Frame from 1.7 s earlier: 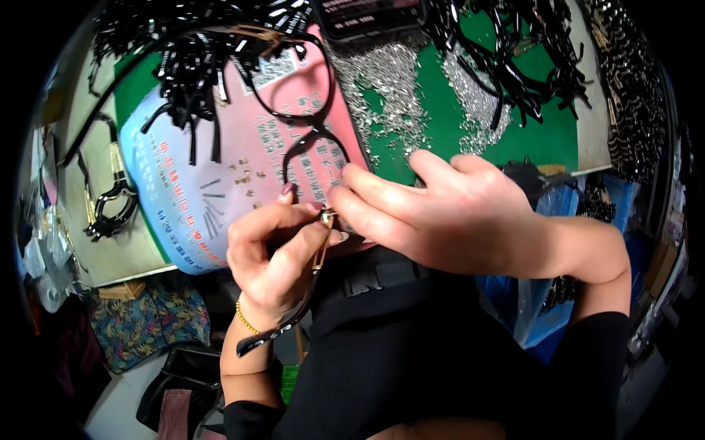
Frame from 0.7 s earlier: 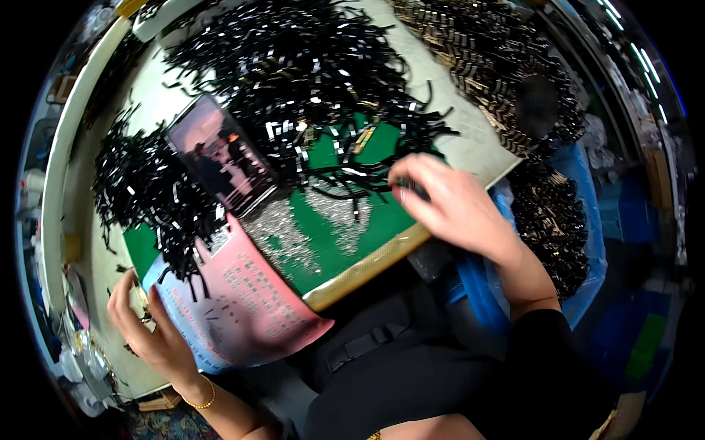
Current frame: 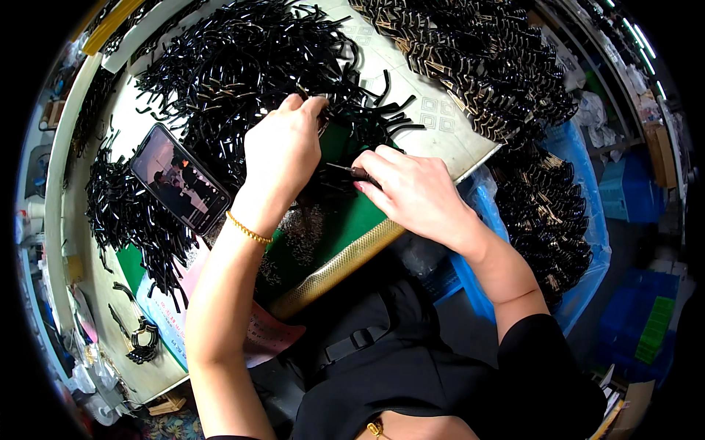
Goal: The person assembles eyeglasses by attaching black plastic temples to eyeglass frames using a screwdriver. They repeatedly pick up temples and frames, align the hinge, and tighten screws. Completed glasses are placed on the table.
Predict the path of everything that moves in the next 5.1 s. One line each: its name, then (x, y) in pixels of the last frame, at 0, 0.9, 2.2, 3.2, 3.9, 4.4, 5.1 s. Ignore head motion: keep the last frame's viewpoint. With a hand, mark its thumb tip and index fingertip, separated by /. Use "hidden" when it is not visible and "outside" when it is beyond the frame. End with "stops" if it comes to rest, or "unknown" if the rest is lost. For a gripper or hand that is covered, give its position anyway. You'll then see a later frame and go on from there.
black electric screwdriver: (361, 174) (365, 174) (375, 178) (385, 229) (323, 335) (329, 280) (356, 247)
black and gold temple: hidden hidden (317, 124) (188, 307) (287, 334) (287, 300) (284, 301)
gold metal temple piece: hidden (316, 139) (317, 134) (202, 300) stops
left hand: (313, 121)/(321, 104) (284, 68)/(290, 61) (315, 122)/(308, 126) (187, 322)/(176, 308) (273, 326)/(274, 320) (279, 315)/(283, 293) (274, 321)/(274, 295)
right hand: (366, 186)/(367, 172) (363, 184)/(368, 174) (378, 187)/(376, 172) (345, 250)/(347, 237) (305, 359)/(296, 348) (300, 301)/(308, 289) (346, 270)/(342, 238)

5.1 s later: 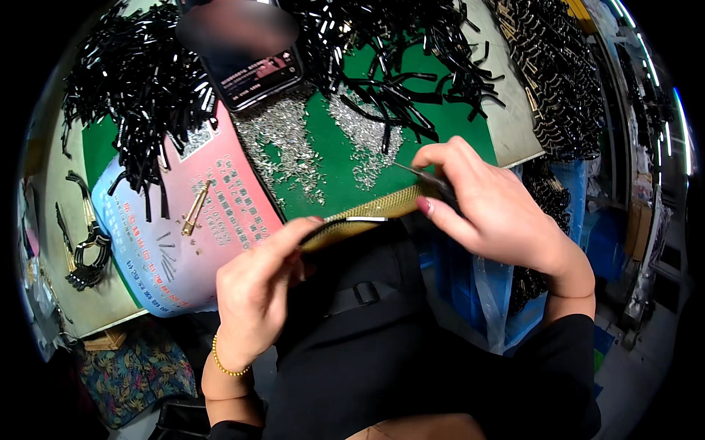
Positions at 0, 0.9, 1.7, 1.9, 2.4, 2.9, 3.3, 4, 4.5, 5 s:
black electric screwdriver: (436, 187) hidden (394, 223) (354, 227) (170, 133) (460, 189) (500, 184) (450, 178) (417, 204) (403, 202)
black and gold temple: (319, 229) (295, 184) (331, 183) (192, 250) (152, 245) (136, 212) (116, 188) (307, 300) (346, 295) (256, 240)
gold metal temple piece: (196, 207) (196, 207) (196, 207) (196, 207) (169, 178) (149, 154) (141, 140) (351, 228) (357, 234) (292, 201)
black plastic temple tip: hidden hidden hidden hidden hidden (426, 184) (467, 176) (433, 175) (380, 214) (287, 138)
left hand: (294, 253)/(310, 218) (302, 224)/(306, 200) (311, 223)/(309, 193) (207, 242)/(197, 208) (149, 230)/(146, 233) (150, 171)/(161, 172) (135, 160)/(150, 150) (342, 244)/(346, 232) (340, 249)/(348, 233) (294, 215)/(297, 187)
right hand: (419, 209)/(419, 172) (415, 196)/(376, 172) (371, 246)/(353, 196) (334, 243)/(311, 190) (204, 149)/(206, 137) (421, 212)/(399, 167) (475, 215)/(469, 182) (396, 190)/(407, 186) (387, 217)/(388, 202) (420, 201)/(381, 174)

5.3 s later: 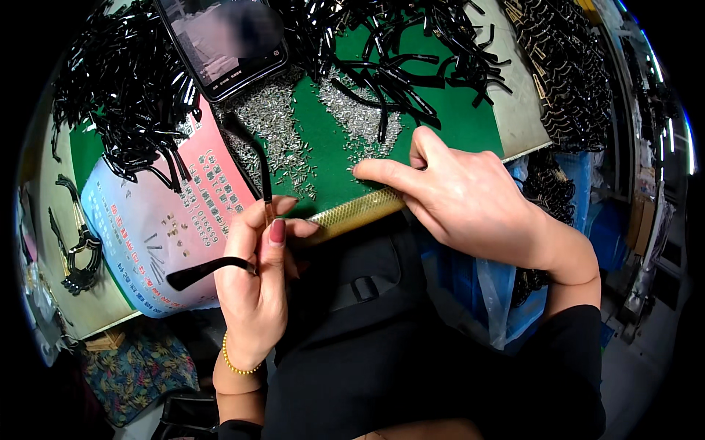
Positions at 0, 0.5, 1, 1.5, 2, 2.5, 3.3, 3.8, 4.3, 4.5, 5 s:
black electric screwdriver: (390, 196) (375, 194) (365, 218) (368, 222) outside (373, 289) (405, 184) (388, 185) (375, 185) (381, 191) (335, 199)
black and gold temple: (229, 262) (238, 250) (258, 263) (320, 265) (124, 247) (151, 252) (203, 259) (165, 272) (134, 194) (189, 205) (194, 202)
gold metal temple piece: (270, 216) (281, 209) (284, 206) (300, 209) hidden hidden (234, 216) (195, 213) (166, 171) (223, 195) (224, 193)
black plastic temple tip: (257, 150) (279, 143) (286, 145) (320, 160) (120, 175) (89, 325) (218, 170) (125, 214) (106, 166) (170, 175) (168, 182)
black eyeglass frame front: hidden hidden hidden hidden outside (290, 288) (248, 232) (243, 240) (242, 230) (258, 278) (267, 282)
left hand: (272, 224)/(282, 201) (280, 221)/(292, 199) (288, 223)/(289, 193) (284, 227)/(287, 194) (153, 211)/(164, 191) (141, 274)/(127, 239) (239, 224)/(251, 214) (203, 217)/(212, 199) (168, 178)/(166, 156) (218, 200)/(221, 181) (226, 203)/(232, 186)
right hand: (419, 194)/(370, 167) (386, 210)/(336, 174) (356, 231)/(313, 191) (350, 252)/(335, 192) outside (326, 326)/(314, 285) (405, 206)/(344, 179) (396, 202)/(334, 181) (389, 203)/(318, 178) (384, 216)/(308, 189) (354, 222)/(281, 207)

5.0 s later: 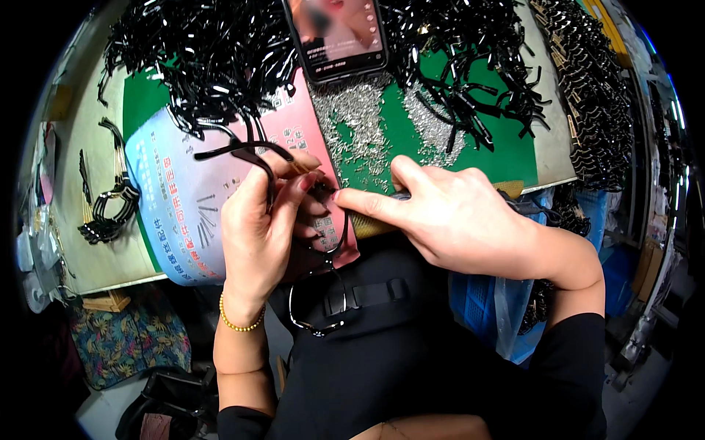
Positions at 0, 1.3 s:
right hand: (414, 219)/(354, 193) (401, 208)/(337, 184)

